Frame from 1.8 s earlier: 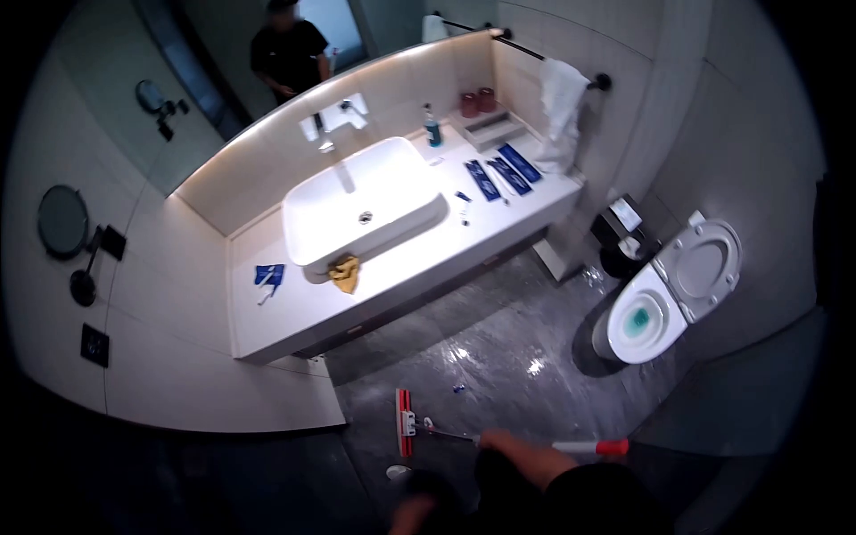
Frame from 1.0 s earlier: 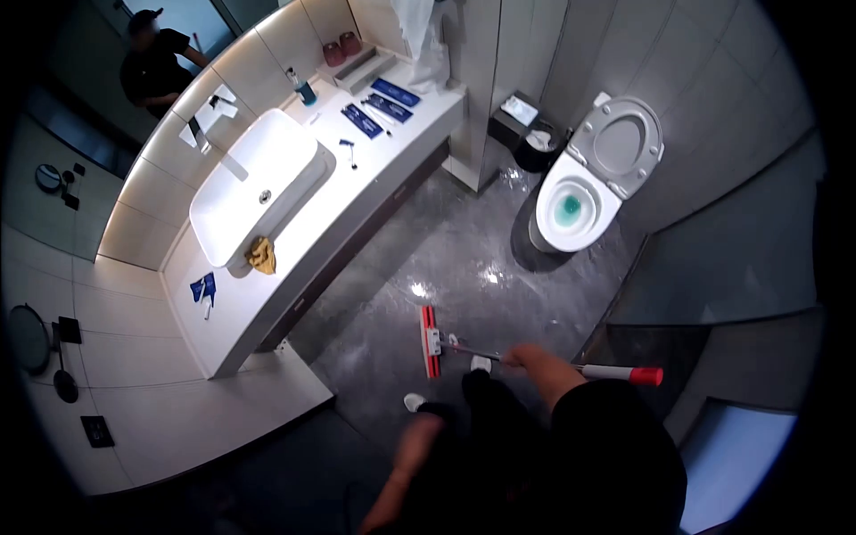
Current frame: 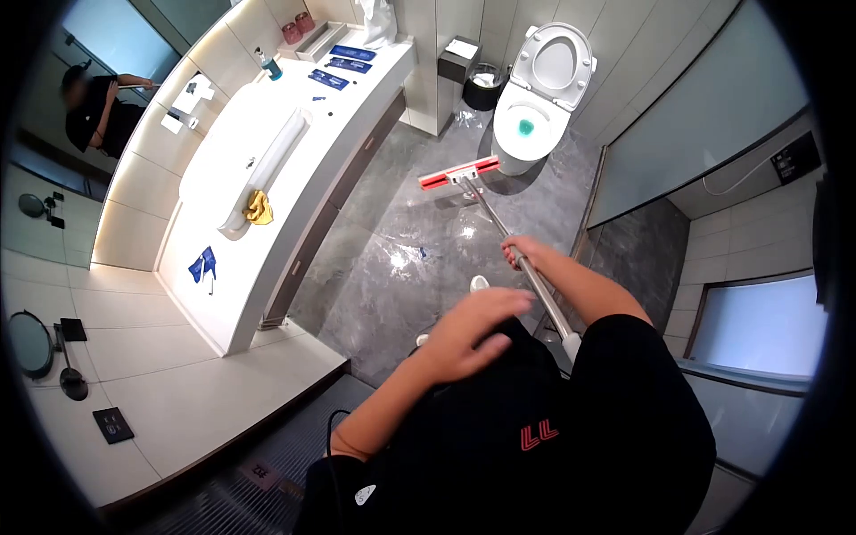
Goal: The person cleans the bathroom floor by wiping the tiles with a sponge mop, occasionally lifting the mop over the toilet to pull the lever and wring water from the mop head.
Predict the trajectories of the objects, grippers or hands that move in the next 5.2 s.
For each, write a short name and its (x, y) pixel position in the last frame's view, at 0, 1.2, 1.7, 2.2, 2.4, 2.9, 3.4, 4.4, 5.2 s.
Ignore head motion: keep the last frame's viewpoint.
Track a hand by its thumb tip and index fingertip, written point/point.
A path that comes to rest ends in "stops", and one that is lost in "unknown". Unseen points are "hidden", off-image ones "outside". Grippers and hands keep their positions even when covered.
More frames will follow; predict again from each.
red and white sponge mop with metal handle: (500, 227) (504, 178) (519, 122) (504, 157) (494, 188) (512, 151) stops
left hand: (509, 338)/(526, 305) (273, 369)/(338, 400) (468, 239)/(453, 213) (460, 307)/(446, 307) (452, 330)/(448, 323) (435, 304)/(421, 296) (423, 277)/(416, 273) (429, 272)/(423, 268) (426, 251)/(424, 277)
right hand: (502, 245)/(507, 247) (501, 162)/(505, 177) (504, 135)/(509, 139) (505, 168)/(499, 175) (537, 147)/(531, 151) (544, 126)/(542, 129) (563, 135)/(560, 137) (566, 141)/(566, 145) (560, 131)/(560, 136)

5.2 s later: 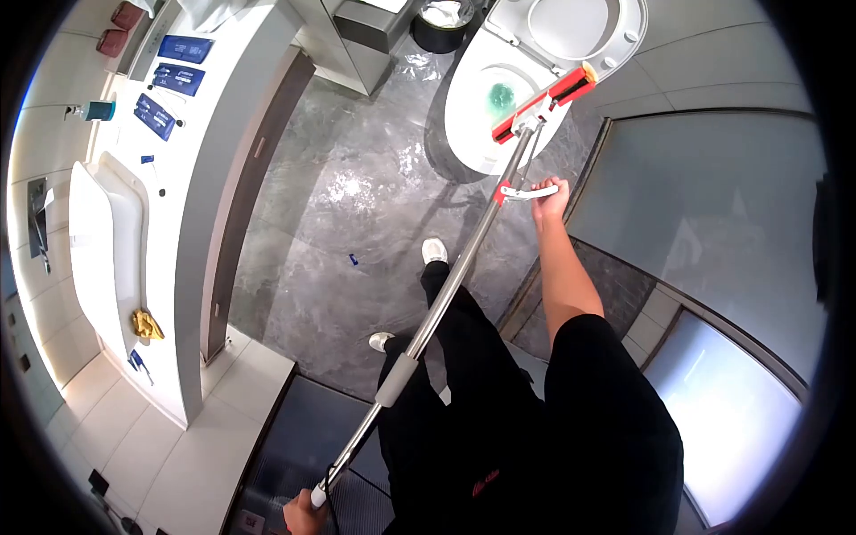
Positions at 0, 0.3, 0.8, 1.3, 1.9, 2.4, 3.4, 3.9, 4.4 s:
red and white sponge mop with metal handle: (457, 274) (453, 271) (459, 280) (460, 290) (446, 323) (346, 404) (288, 405) (310, 374) (426, 369)
left hand: (308, 493)/(314, 502) (309, 489)/(310, 495) (307, 497)/(301, 496) (291, 507)/(285, 506) (288, 507)/(281, 504) outside (359, 480)/(352, 476) (384, 437)/(377, 424) (406, 390)/(407, 383)
right hand: (557, 178)/(554, 189) (555, 211)/(549, 219) (576, 200)/(573, 215) (569, 154)/(564, 167) (576, 171)/(568, 184) (395, 255)/(390, 263) (296, 409)/(298, 395) (332, 391)/(343, 391) (487, 402)/(501, 406)

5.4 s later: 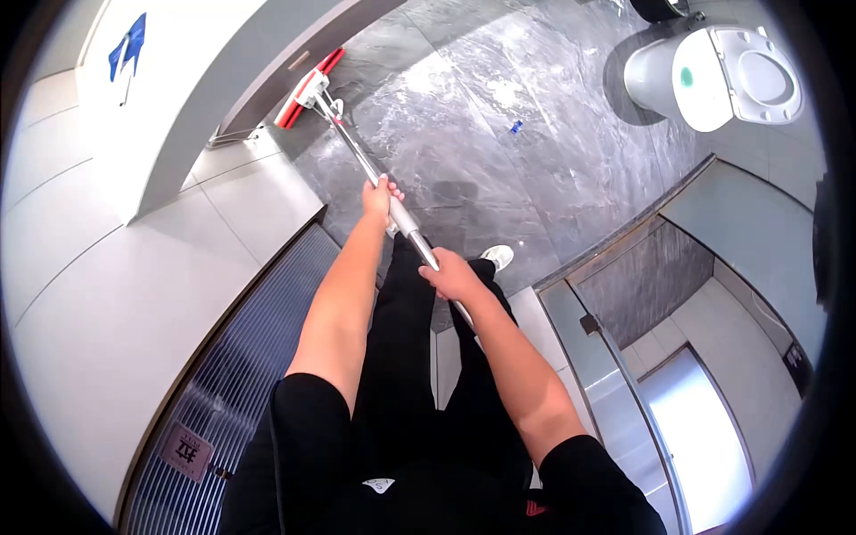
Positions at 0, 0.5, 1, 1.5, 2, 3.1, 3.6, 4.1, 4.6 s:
red and white sponge mop with metal handle: (376, 181) (509, 249) (547, 272) (496, 276) (580, 277) (461, 222) (437, 130) (497, 200) (553, 316)
left hand: (385, 174)/(386, 179) (519, 248)/(513, 255) (568, 290)/(565, 295) (507, 275)/(506, 281) (605, 282)/(593, 288) (501, 266)/(488, 246) (395, 315)/(401, 303) (400, 343)/(406, 330) (478, 353)/(482, 340)
right hand: (425, 270)/(431, 269) (574, 340)/(570, 336) (610, 378)/(607, 376) (566, 358)/(564, 359) (649, 349)/(649, 353) (524, 342)/(523, 343) (452, 192)/(453, 201) (530, 284)/(528, 291) (576, 402)/(566, 406)

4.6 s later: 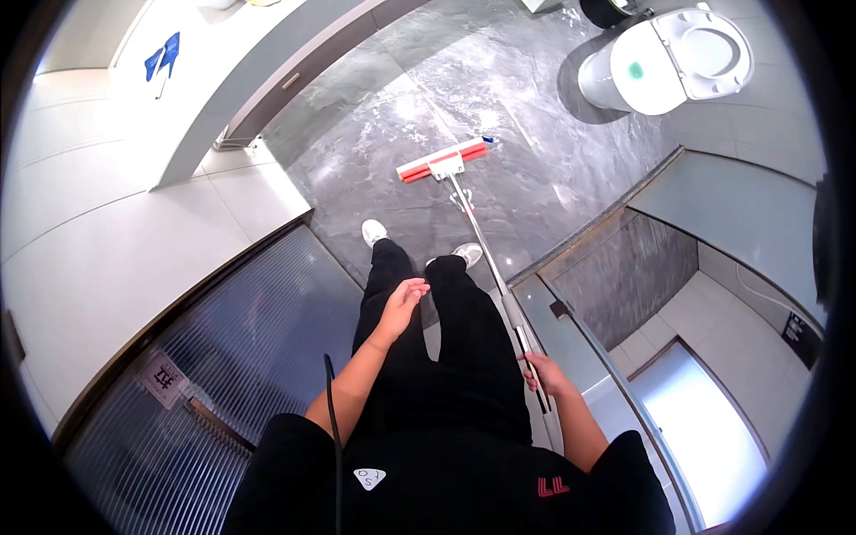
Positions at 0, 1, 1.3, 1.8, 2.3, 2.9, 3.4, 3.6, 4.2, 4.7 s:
red and white sponge mop with metal handle: (495, 270) (491, 290) (508, 278) (580, 89) (590, 69) (622, 200) (589, 248) (603, 246) (660, 238) (642, 227)
left hand: (420, 291)/(424, 282) (359, 319)/(368, 305) (343, 307)/(351, 291) (375, 305)/(376, 290) (438, 308)/(438, 295) (460, 269)/(463, 258) (417, 272)/(419, 263) (411, 274)/(414, 264) (421, 294)/(425, 275) (414, 391)/(427, 357)
right hand: (528, 354)/(521, 361) (503, 367)/(509, 369) (531, 355)/(537, 354) (590, 126)/(601, 133) (598, 93)/(602, 103) (636, 262)/(636, 268) (586, 312)/(582, 319) (595, 288)/(598, 294) (651, 253)/(651, 258) (627, 234)/(626, 245)

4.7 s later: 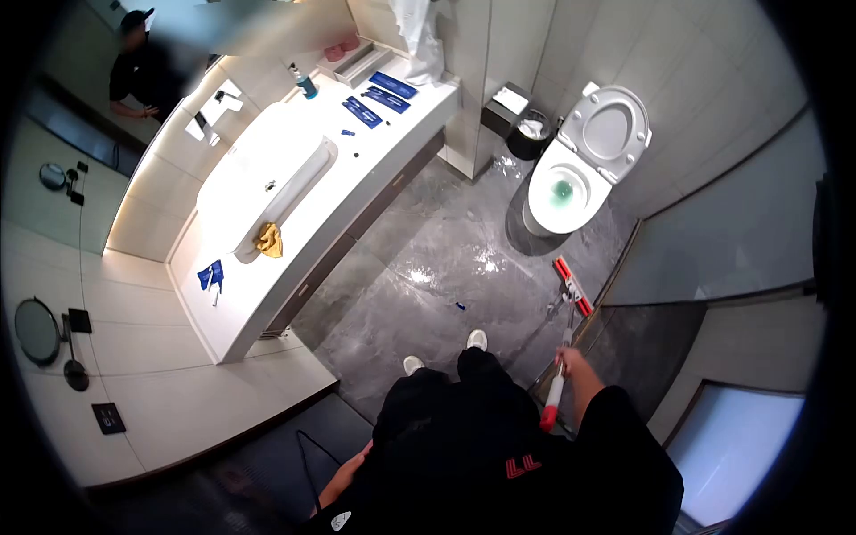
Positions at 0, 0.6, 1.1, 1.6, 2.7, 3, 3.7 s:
red and white sponge mop with metal handle: (567, 337) (547, 354) stops
left hand: (364, 458)/(376, 446) (114, 386)/(108, 364) unknown
right hand: (557, 348)/(556, 357) (536, 365)/(537, 369) stops

